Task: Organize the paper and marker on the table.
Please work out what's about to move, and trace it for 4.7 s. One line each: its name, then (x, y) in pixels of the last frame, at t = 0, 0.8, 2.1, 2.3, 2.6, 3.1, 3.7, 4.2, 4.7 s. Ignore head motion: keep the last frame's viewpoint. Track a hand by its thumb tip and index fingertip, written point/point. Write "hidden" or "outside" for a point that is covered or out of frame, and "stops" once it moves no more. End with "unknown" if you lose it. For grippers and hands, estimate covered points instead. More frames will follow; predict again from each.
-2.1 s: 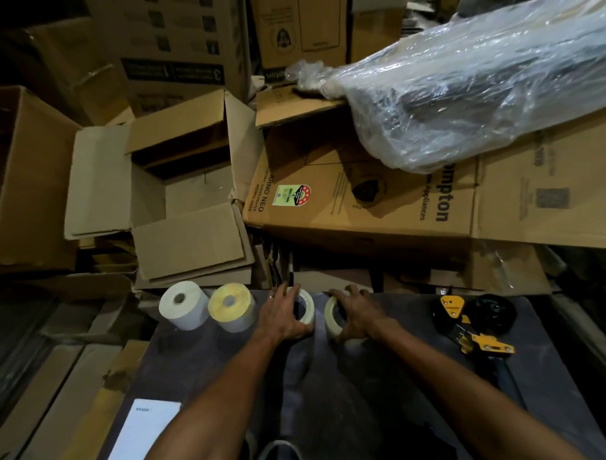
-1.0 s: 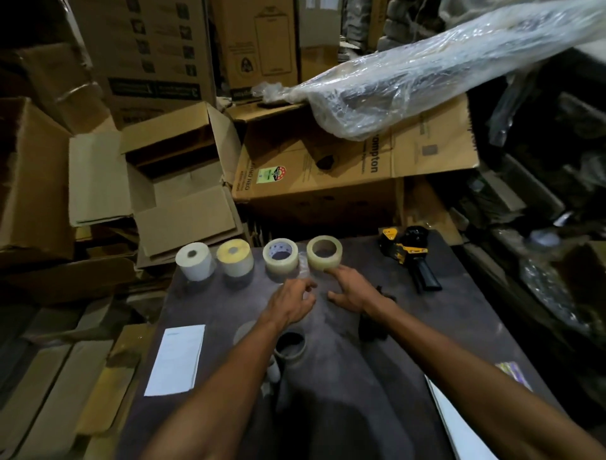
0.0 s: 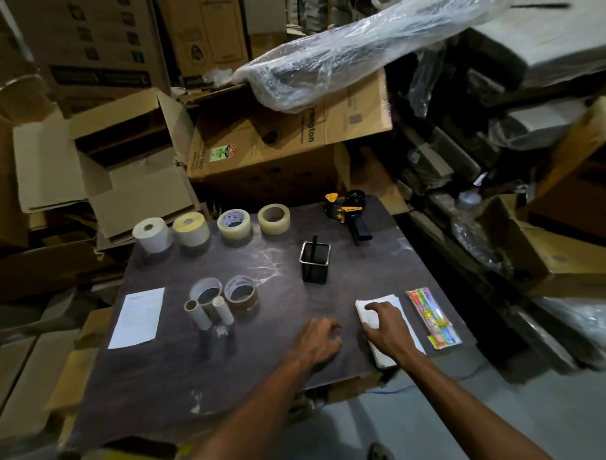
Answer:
stack of printed paper slips: (388, 329) (392, 329) (367, 304) (359, 301) (349, 297) (337, 290) (339, 296) (351, 287) (348, 300)
left hand: (338, 337)/(340, 326) (384, 342)/(377, 328) (348, 309)/(349, 292) (345, 305)/(337, 288) (333, 297)/(328, 295) (332, 294)/(321, 285) (333, 303)/(322, 298) (325, 307)/(318, 303) (334, 304)/(325, 304)
right hand: (366, 330)/(369, 315) (396, 330)/(403, 306) (383, 292)/(382, 282) (371, 295)/(374, 282) (368, 289)/(368, 281) (352, 294)/(351, 275) (352, 294)/(352, 278) (378, 273)/(386, 259) (355, 289)/(356, 279)

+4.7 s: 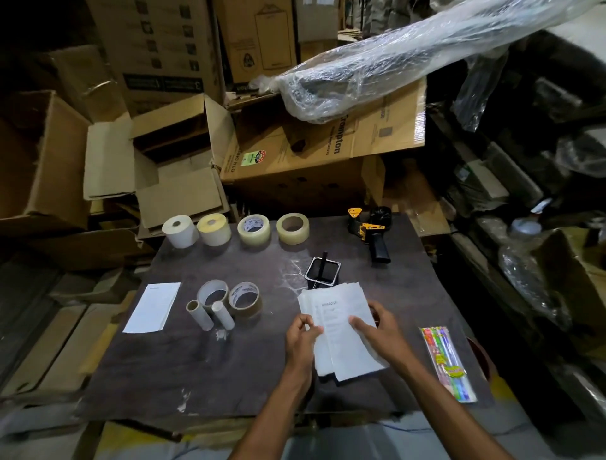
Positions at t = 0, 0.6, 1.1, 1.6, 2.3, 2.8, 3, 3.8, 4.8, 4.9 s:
stack of printed paper slips: (341, 330) (335, 321) (332, 318) (332, 322) (243, 300) (140, 282) (133, 287) (149, 303) stops
left hand: (326, 331)/(316, 330) (316, 333)/(308, 311) (316, 337)/(320, 337) (313, 350)/(324, 344) (221, 328)/(224, 312) (112, 301)/(116, 290) (105, 301)/(111, 293) (125, 319)/(131, 312) (253, 282)/(256, 277) (287, 291)/(289, 286)
right hand: (353, 319)/(357, 307) (349, 329)/(356, 304) (351, 337)/(351, 336) (350, 350)/(340, 343) (260, 320)/(252, 302) (146, 295)/(145, 279) (132, 297)/(134, 283) (137, 327)/(143, 313) (274, 294)/(278, 278) (305, 302)/(308, 289)

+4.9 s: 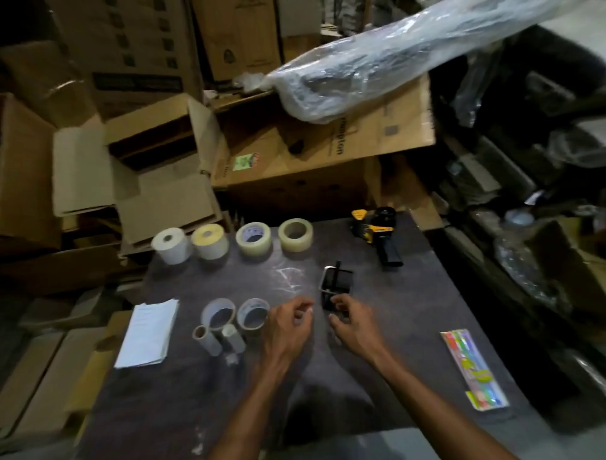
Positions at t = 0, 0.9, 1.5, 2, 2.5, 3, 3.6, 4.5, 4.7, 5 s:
plastic pen packet with yellow header: (474, 370) (465, 360) (397, 347) (374, 341) (372, 308) (344, 321) (325, 323) (314, 304) (322, 292) (334, 275)
bunch of colored pens: (472, 366) (459, 353) hidden hidden hidden hidden hidden hidden hidden (340, 314)
left hand: (311, 310)/(312, 303) (425, 364)/(416, 339) (390, 362)/(381, 337) (353, 346)/(348, 317) (364, 321)/(344, 287) (347, 335)/(349, 314) (323, 334)/(331, 314) (317, 307)/(318, 286) (333, 308)/(332, 277) (342, 290)/(346, 261)
right hand: (330, 319)/(330, 303) (457, 375)/(460, 340) (397, 346)/(394, 340) (389, 324)/(387, 314) (384, 328)/(386, 314) (360, 343)/(359, 322) (351, 347)/(351, 343) (349, 343)/(342, 338) (355, 338)/(335, 328) (349, 307)/(329, 311)

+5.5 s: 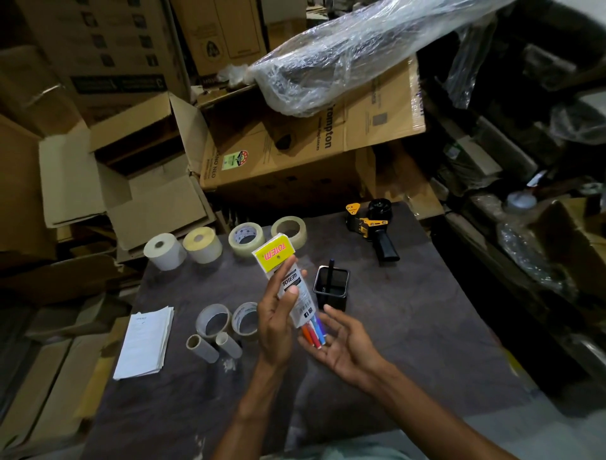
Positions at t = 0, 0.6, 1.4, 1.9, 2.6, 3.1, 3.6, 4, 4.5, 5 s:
plastic pen packet with yellow header: (287, 282) (267, 298) (254, 300) (294, 331) (298, 336) (302, 335) (307, 341) (311, 337) (293, 345) (289, 344)
bunch of colored pens: (312, 329) (320, 332) (351, 311) (363, 280) (340, 282) stops
left hand: (297, 286)/(291, 258) (265, 303)/(263, 277) (249, 302)/(246, 278) (285, 331)/(287, 308) (290, 334)/(292, 313) (296, 334)/(299, 313) (304, 341)/(308, 320) (284, 347)/(288, 335) (235, 370)/(213, 371) (235, 344)/(198, 339)
right hand: (321, 309)/(304, 317) (320, 332)/(314, 325) (368, 325)/(365, 317) (368, 286)/(371, 279) (345, 266)/(354, 262) (352, 368)/(340, 345) (328, 361)/(328, 348) (328, 360)/(327, 353) (308, 356)/(314, 357) (302, 356)/(306, 355)

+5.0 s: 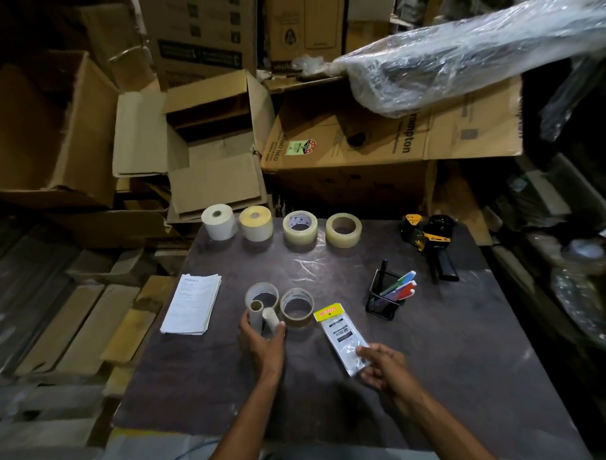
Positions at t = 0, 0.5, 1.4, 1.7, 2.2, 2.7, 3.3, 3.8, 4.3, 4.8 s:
plastic pen packet with yellow header: (344, 339) (348, 348) (394, 355) (441, 367) (504, 371) (555, 384) (509, 396) (487, 399) (478, 393) (469, 387)
wider white paper tube: (256, 316) (265, 312) (343, 345) (421, 371) (545, 371) (601, 341) (552, 361) (517, 374) hidden hidden
narrower white paper tube: (272, 320) (276, 312) (358, 346) (436, 371) (560, 372) outside (553, 359) (520, 371) hidden hidden
left hand: (285, 326)/(250, 312) (284, 324)/(256, 310) (359, 354)/(355, 345) (444, 382)/(434, 374) (574, 390)/(555, 381) outside/(600, 349) (537, 357)/(538, 348) (505, 388)/(507, 382) (523, 392)/(518, 376) (544, 381)/(542, 358)
right hand: (356, 353)/(360, 354) (356, 362)/(360, 364) (412, 382)/(412, 383) (494, 405)/(496, 406) outside outside (585, 382)/(580, 381) (555, 386)/(547, 385) (541, 412)/(532, 392) (572, 390)/(568, 360)

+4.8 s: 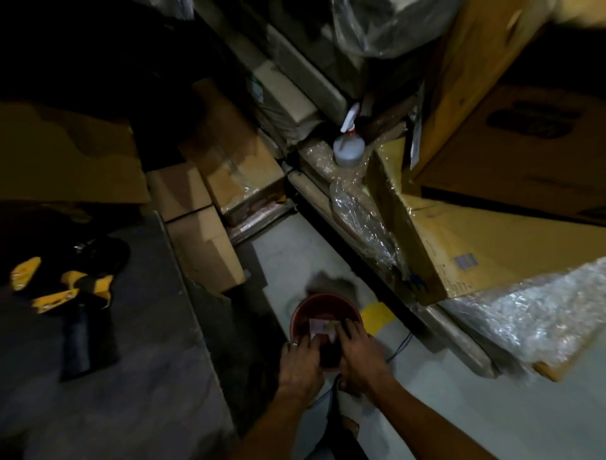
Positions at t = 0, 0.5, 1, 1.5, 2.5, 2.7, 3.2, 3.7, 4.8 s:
left hand: (317, 369)/(316, 333) (296, 391)/(289, 353) outside outside outside outside outside outside outside
right hand: (343, 364)/(340, 320) (323, 393)/(319, 360) outside outside outside outside outside outside outside

